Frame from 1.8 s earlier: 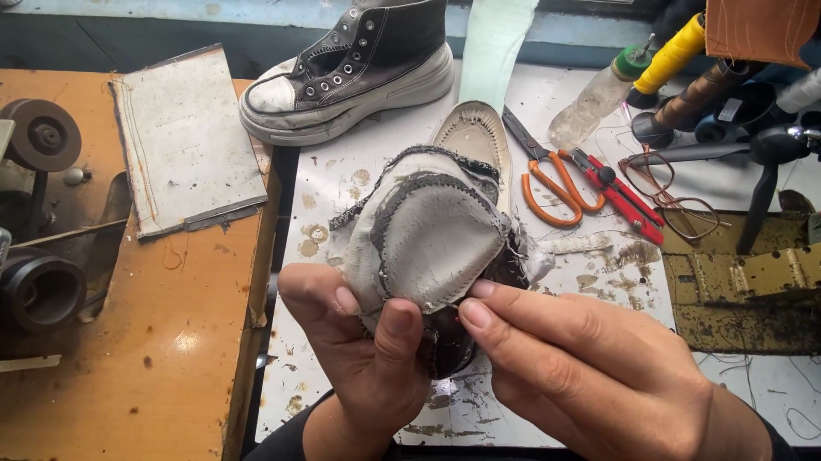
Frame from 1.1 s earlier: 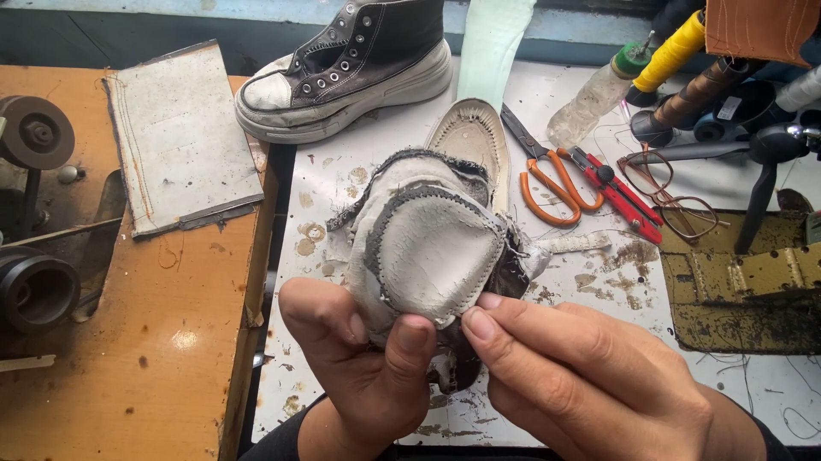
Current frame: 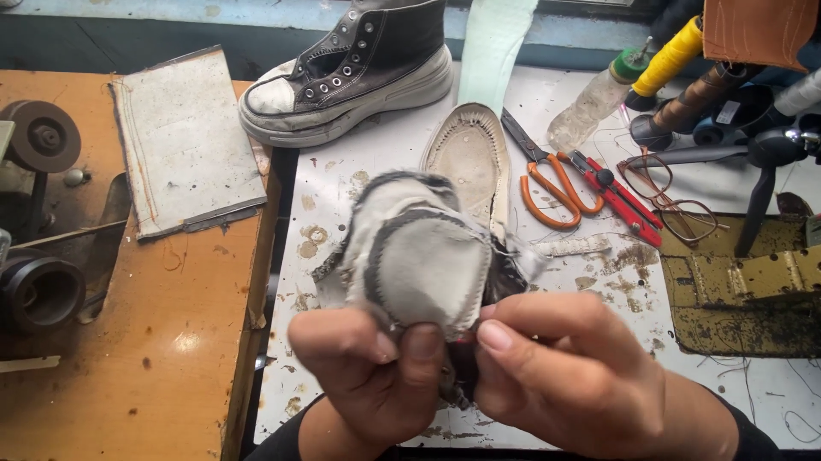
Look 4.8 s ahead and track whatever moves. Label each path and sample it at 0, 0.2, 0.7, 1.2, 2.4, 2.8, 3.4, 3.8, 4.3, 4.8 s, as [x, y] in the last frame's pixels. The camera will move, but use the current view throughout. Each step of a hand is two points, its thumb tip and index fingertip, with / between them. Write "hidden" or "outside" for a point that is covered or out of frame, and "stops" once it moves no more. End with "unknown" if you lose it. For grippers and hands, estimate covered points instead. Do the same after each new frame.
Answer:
black canvas shoe upper with white toe cap: [423, 275] [416, 282] [415, 283] [419, 270] [426, 279] [498, 309] [471, 285] [469, 286] [446, 317] [431, 302]
orange-handled seam ripper: [472, 339] hidden hidden hidden [475, 312] outside [705, 251] [630, 284] [567, 312] [567, 312]
left hand: [417, 335]/[365, 350] [451, 346]/[440, 313] [401, 320]/[353, 323] [393, 307]/[334, 325] [427, 321]/[376, 356] [518, 328]/[485, 319] [466, 262]/[410, 208] [467, 265]/[408, 199] [409, 315]/[366, 240] [406, 312]/[350, 235]
right hand: [482, 355]/[502, 333] [566, 308]/[572, 269] [501, 349]/[481, 323] [499, 368]/[475, 331] [484, 340]/[492, 320] outside [543, 300]/[542, 272] [550, 295]/[550, 274] [559, 294]/[561, 282] [566, 285]/[563, 279]

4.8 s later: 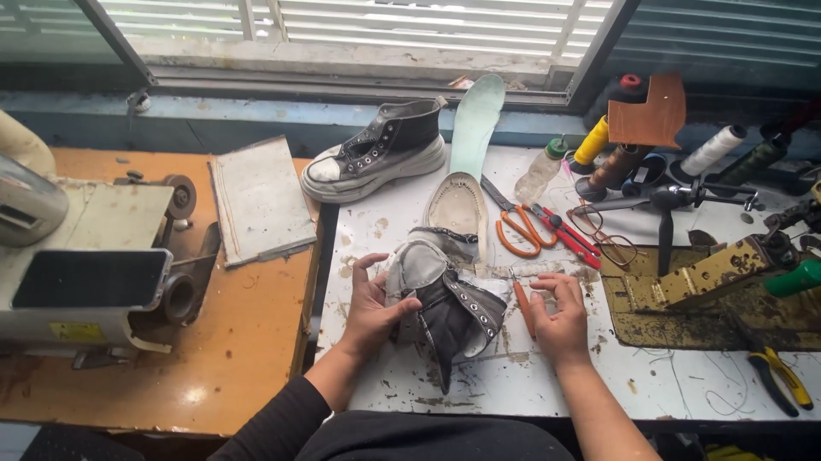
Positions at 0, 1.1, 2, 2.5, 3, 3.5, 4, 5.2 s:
black canvas shoe upper with white toe cap: [440, 297] [452, 318] [448, 330] [455, 333] [459, 322] [464, 321] [462, 324] [478, 331]
orange-handled seam ripper: [521, 300] [521, 300] [521, 300] [521, 300] [521, 300] [522, 320] [523, 348] [536, 360]
left hand: [424, 303]/[386, 255] [453, 344]/[412, 318] [465, 365]/[438, 369] [455, 343]/[421, 342] [452, 333]/[427, 296] [463, 343]/[425, 307] [467, 349]/[428, 313] [486, 349]/[488, 315]
right hand: [535, 292]/[533, 287] [489, 337]/[479, 322] [476, 344]/[479, 340] [481, 324]/[480, 328] [527, 306]/[539, 298] [568, 337]/[564, 309] [534, 351]/[526, 329] [556, 372]/[524, 358]

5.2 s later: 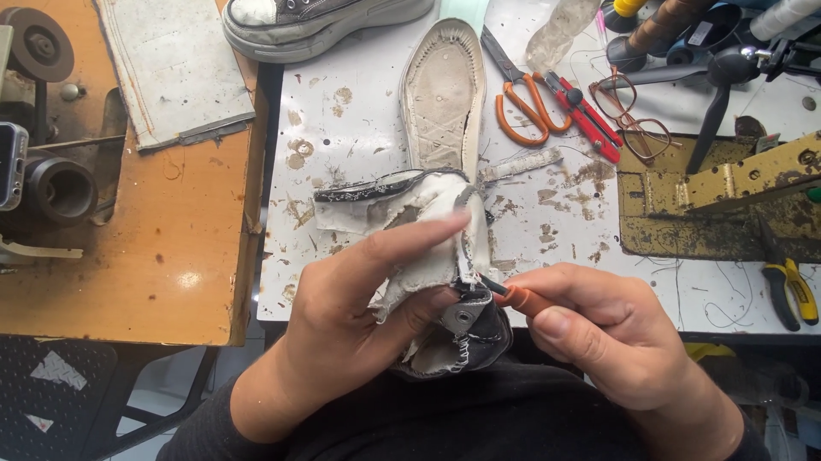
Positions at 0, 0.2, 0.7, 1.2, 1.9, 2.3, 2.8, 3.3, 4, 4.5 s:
black canvas shoe upper with white toe cap: [439, 266] [443, 264] [460, 259] [424, 236] [429, 244] [428, 247] [428, 234] [429, 229] [460, 257] [444, 231]
orange-handled seam ripper: [520, 298] [516, 296] [628, 207] [483, 307] [513, 215] [538, 214] [490, 286] [495, 282] [577, 225] [495, 251]
left hand: [448, 292]/[456, 243] [451, 290]/[457, 264] [453, 317]/[498, 303] [450, 290]/[441, 250] [438, 288]/[404, 290] [417, 268]/[381, 266] [421, 265]/[382, 266] [423, 263]/[381, 265] [477, 301]/[450, 282] [448, 262]/[413, 268]
right hand: [544, 317]/[504, 293] [531, 314]/[510, 281] [602, 256]/[591, 219] [468, 287]/[472, 258] [483, 249]/[475, 252] [514, 248]/[494, 238] [515, 323]/[511, 297] [517, 315]/[513, 293] [566, 260]/[565, 224] [487, 256]/[492, 249]

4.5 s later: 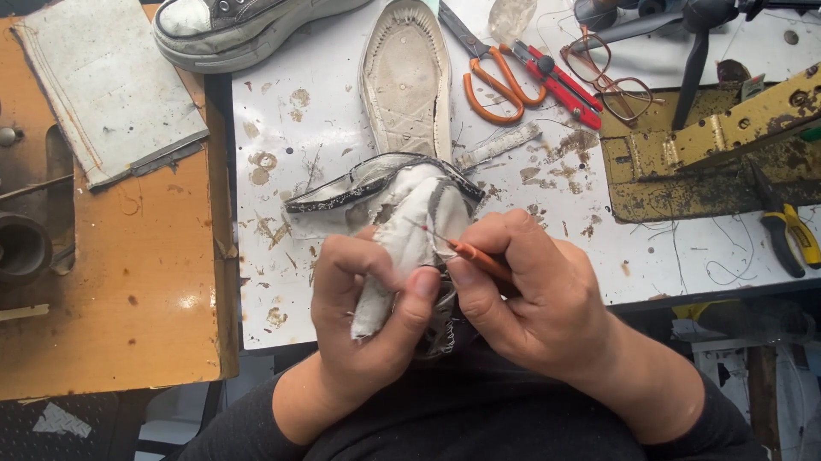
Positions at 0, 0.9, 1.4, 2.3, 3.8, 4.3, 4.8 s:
black canvas shoe upper with white toe cap: [413, 243] [409, 235] [401, 224] [412, 227] [439, 297] [447, 318] [484, 133]
orange-handled seam ripper: [472, 256] [532, 147] [481, 261] [482, 246] [451, 175] [530, 115] outside
left hand: [423, 277]/[385, 289] [406, 253]/[336, 252] [389, 234]/[322, 236] [432, 262]/[356, 252] [427, 291]/[399, 258] [439, 275]/[418, 277] [507, 97]/[560, 54]
right hand: [463, 265]/[469, 255] [500, 164]/[502, 177] [500, 282]/[500, 258] [510, 270]/[512, 233] [431, 213]/[448, 166] [497, 163]/[536, 102] [553, 42]/outside

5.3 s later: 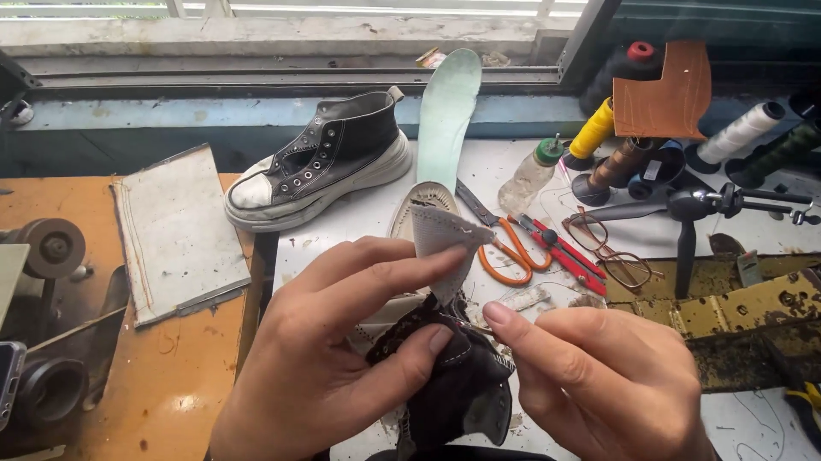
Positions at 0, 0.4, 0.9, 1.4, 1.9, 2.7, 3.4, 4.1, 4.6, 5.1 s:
black canvas shoe upper with white toe cap: [449, 352] [447, 351] [450, 352] [495, 384] [495, 361] [503, 377] [477, 353] [478, 328] [477, 330] [526, 366]
orange-handled seam ripper: [494, 333] [492, 329] [481, 316] [740, 398] [567, 296] [539, 278] [521, 357] [522, 349] [515, 341] [607, 322]
left hand: [442, 327]/[456, 256] [442, 325]/[447, 253] [451, 317]/[452, 236] [515, 366]/[533, 288] [508, 342]/[461, 292] [497, 362]/[453, 375] [461, 356]/[421, 366] [469, 345]/[437, 355] [479, 345]/[443, 357] [528, 347]/[493, 353]
right hand: [539, 328]/[499, 317] [528, 339]/[496, 313] [500, 335]/[489, 303] [686, 392]/[688, 375] [515, 298]/[536, 303] [508, 296]/[524, 310] [536, 351]/[526, 338] [539, 344]/[528, 330] [528, 351]/[521, 331] [734, 408]/[671, 325]

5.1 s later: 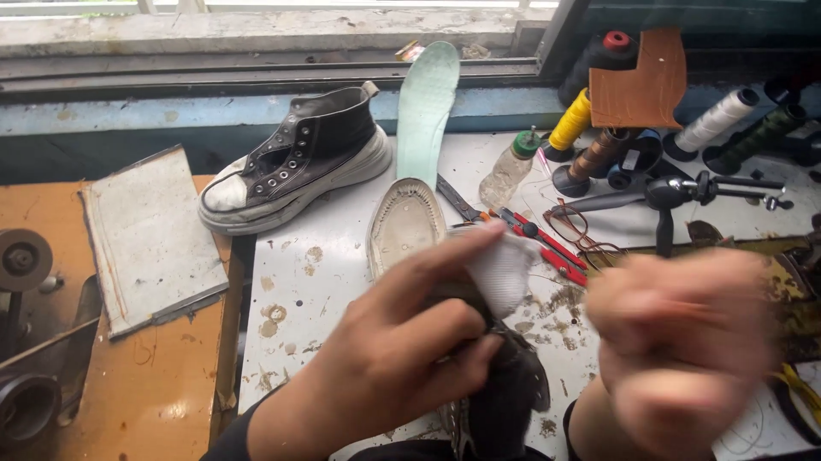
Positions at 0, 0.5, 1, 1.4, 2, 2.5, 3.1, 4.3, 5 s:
black canvas shoe upper with white toe cap: [494, 359] [502, 350] [444, 351] [429, 333] [424, 308] [429, 320] [429, 314] [445, 350] [449, 381]
orange-handled seam ripper: [574, 309] [675, 281] [491, 256] [459, 342] [463, 363] [462, 360] [463, 362] [505, 432] [519, 337]
left hand: [495, 339]/[461, 347] [492, 331]/[472, 332] [422, 328]/[402, 319] [416, 353]/[387, 330] [410, 332]/[379, 336] [420, 350]/[392, 362] [420, 351]/[405, 341] [438, 370]/[421, 356] [444, 379]/[457, 366]
right hand: [694, 391]/[636, 309] [542, 266]/[614, 280] [473, 285]/[482, 273] [478, 363]/[464, 339] [481, 366]/[465, 348] [480, 364]/[464, 345] [479, 361]/[462, 345] [468, 390]/[494, 394] [464, 356]/[496, 354]

